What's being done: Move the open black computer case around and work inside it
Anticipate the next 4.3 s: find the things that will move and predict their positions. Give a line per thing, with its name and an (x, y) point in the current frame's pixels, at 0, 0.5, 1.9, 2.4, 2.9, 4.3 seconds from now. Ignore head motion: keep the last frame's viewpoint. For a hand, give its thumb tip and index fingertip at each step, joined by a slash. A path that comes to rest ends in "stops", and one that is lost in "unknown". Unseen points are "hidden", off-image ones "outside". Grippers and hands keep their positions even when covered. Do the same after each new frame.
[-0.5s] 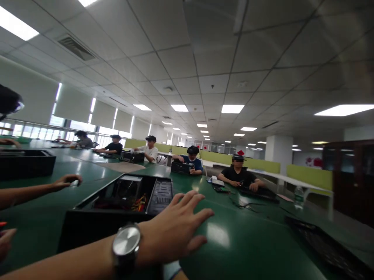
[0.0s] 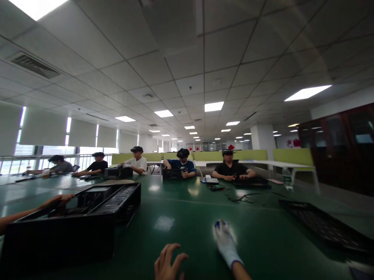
open black computer case with blue fan: (172, 174) (172, 174) (172, 174) (172, 174) (181, 200) hidden
left hand: (173, 274)/(185, 255) outside/(196, 269) outside outside/(192, 279) (174, 222)/(175, 210) unknown
right hand: (224, 226)/(225, 221) (285, 243)/(292, 234) (257, 245)/(255, 238) (260, 240)/(260, 231) (254, 250)/(253, 233) (281, 273)/(270, 257)

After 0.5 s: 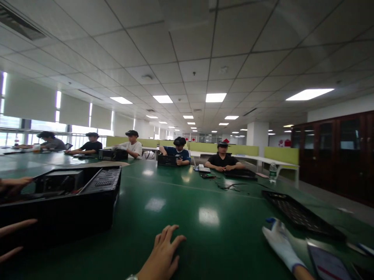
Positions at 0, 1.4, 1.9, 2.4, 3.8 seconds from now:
open black computer case with blue fan: (167, 161) (167, 161) (167, 161) (176, 183) hidden
left hand: (170, 260)/(185, 240) (172, 259)/(183, 248) (167, 258)/(181, 247) (169, 201)/(170, 192) unknown
right hand: (265, 225)/(272, 219) (240, 224)/(239, 220) (244, 221)/(245, 215) (237, 228)/(238, 215) (258, 246)/(250, 234)

